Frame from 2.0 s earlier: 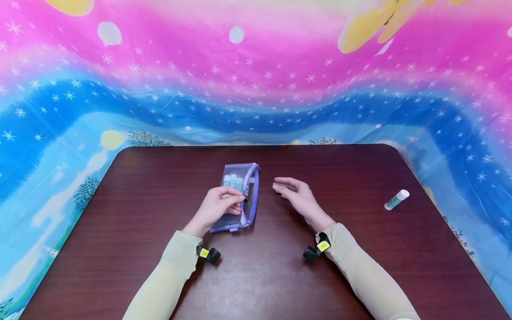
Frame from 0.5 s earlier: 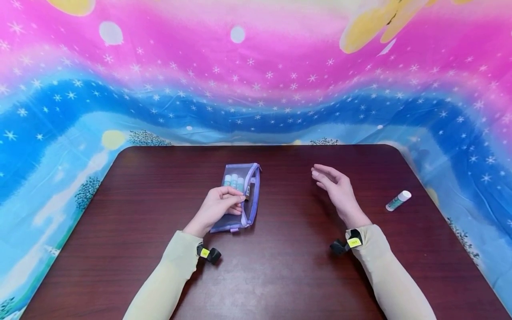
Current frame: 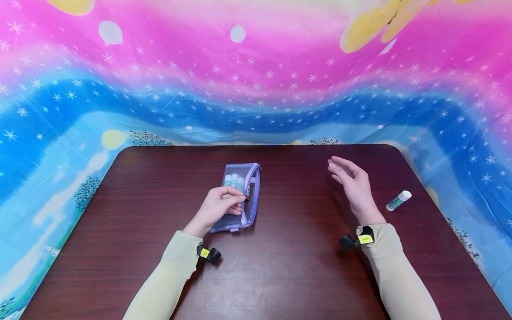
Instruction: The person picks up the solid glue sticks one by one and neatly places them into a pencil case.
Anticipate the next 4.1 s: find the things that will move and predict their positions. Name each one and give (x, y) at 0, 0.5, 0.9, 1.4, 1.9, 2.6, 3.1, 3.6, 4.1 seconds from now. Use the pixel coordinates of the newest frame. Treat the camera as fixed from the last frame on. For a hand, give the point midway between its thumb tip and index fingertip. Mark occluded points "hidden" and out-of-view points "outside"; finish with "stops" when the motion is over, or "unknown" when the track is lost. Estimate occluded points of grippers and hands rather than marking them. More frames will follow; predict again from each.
right hand: (335, 161) (350, 156) (357, 156) (369, 155) (386, 153) (399, 158) (403, 162) (404, 169) (400, 177)

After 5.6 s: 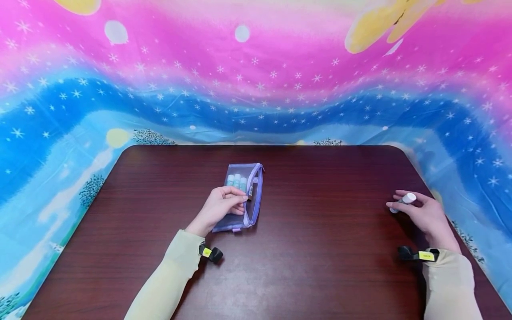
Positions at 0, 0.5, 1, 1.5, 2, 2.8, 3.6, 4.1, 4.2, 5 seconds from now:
white and green glue stick: (403, 203) (405, 203) (403, 201) (400, 199) (398, 197) (393, 195) (384, 195) (380, 193) (379, 192) (371, 193)
right hand: (396, 198) (403, 200) (401, 199) (399, 194) (399, 191) (394, 189) (388, 189) (384, 186) (383, 186) (374, 187)

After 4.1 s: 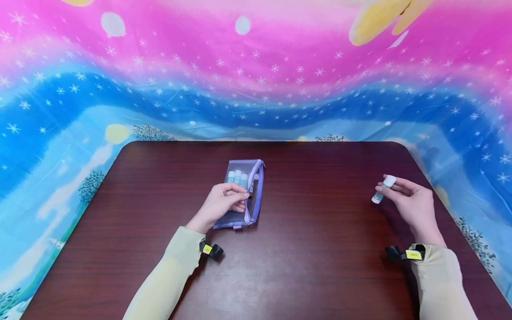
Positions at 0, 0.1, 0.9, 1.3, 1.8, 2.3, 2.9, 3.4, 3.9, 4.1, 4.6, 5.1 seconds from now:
white and green glue stick: (383, 189) (382, 189) (374, 190) (368, 190) (358, 187) (356, 185) (347, 182) (342, 182) (335, 181) (331, 181) (318, 185) (308, 190)
right hand: (386, 183) (386, 183) (376, 184) (370, 184) (360, 181) (355, 178) (347, 176) (342, 174) (335, 174) (331, 174) (318, 178) (307, 184)

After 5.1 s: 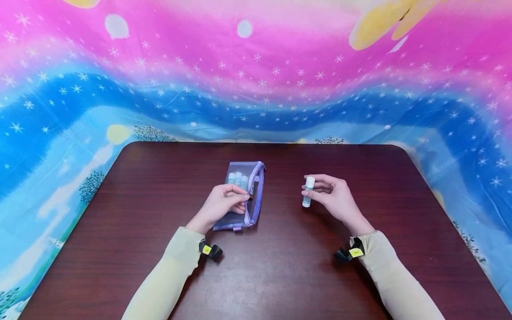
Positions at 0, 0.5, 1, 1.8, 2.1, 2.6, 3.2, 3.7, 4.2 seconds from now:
white and green glue stick: (308, 192) (305, 193) (302, 193) (295, 193) (290, 193) (284, 190) (277, 188) (269, 188) hidden
right hand: (307, 185) (304, 187) (302, 187) (294, 186) (289, 186) (283, 183) (277, 180) (268, 180) unknown

